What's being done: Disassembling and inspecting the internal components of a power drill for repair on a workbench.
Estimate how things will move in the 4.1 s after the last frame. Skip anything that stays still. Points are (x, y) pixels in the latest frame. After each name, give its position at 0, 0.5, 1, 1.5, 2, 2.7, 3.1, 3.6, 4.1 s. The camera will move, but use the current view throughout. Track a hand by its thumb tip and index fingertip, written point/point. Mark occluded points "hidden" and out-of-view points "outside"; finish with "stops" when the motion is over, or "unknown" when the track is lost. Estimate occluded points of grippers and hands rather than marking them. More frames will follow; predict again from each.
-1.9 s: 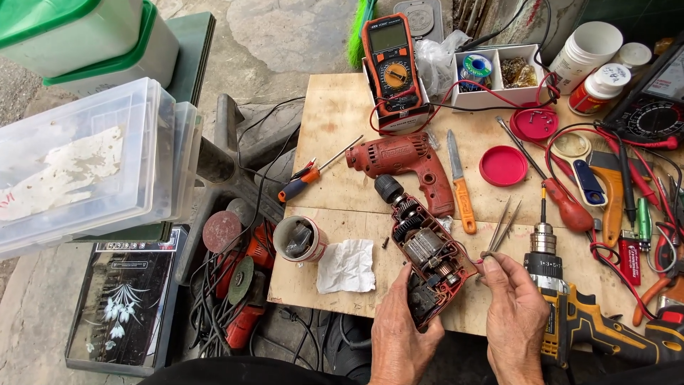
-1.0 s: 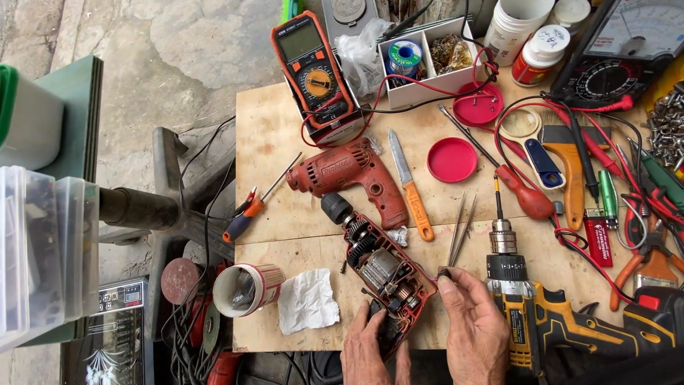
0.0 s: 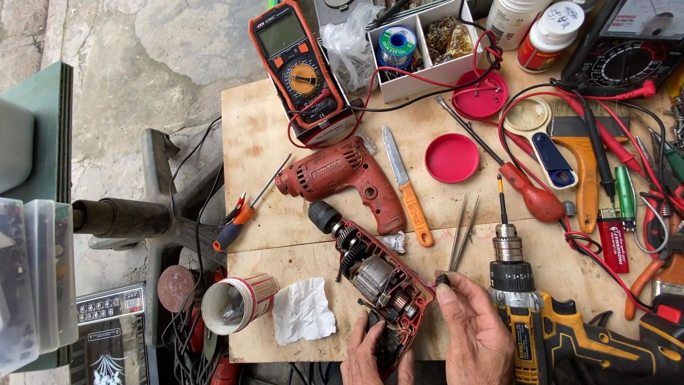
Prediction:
opened red drill body with exposed motor: (375, 278) (376, 278) (379, 277) (382, 279) (384, 278) (381, 280) (380, 287) (386, 291) (388, 289)
small black carbon brush holder: (441, 280) (441, 280) (445, 277) (446, 276) (446, 273) (426, 286) hidden hidden hidden
left hand: (413, 350)/(382, 323) (414, 344)/(380, 326) (415, 338)/(385, 325) (416, 339)/(388, 325) (417, 348)/(391, 319) (418, 357)/(393, 322) (403, 344)/(382, 320) (375, 292)/(377, 271) (375, 293)/(377, 271)
right hand: (443, 291)/(444, 276) (442, 289)/(446, 275) (447, 286)/(452, 272) (448, 283)/(452, 270) (448, 283)/(452, 269) (424, 299)/(431, 277) (422, 302)/(431, 277) (419, 302)/(429, 278) (417, 305)/(426, 282)

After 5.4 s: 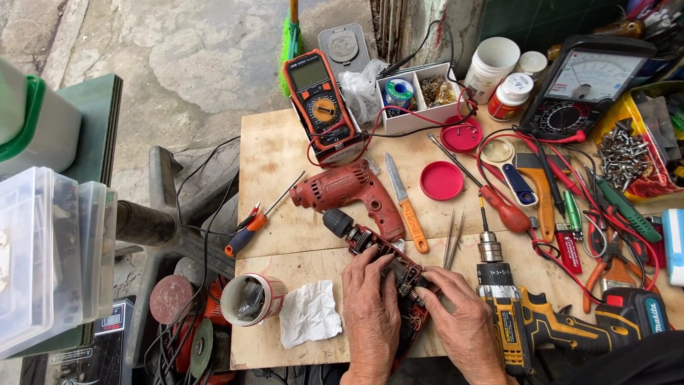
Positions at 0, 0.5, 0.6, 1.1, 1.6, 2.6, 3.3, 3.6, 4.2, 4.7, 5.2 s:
left hand: (389, 274)/(390, 255) (388, 303)/(357, 288) (403, 303)/(364, 286) (405, 301)/(365, 284) (405, 300)/(363, 279) (405, 301)/(362, 273) (404, 302)/(363, 276) (403, 302)/(364, 276) (398, 300)/(372, 292) (410, 295)/(379, 285) (410, 293)/(380, 285)

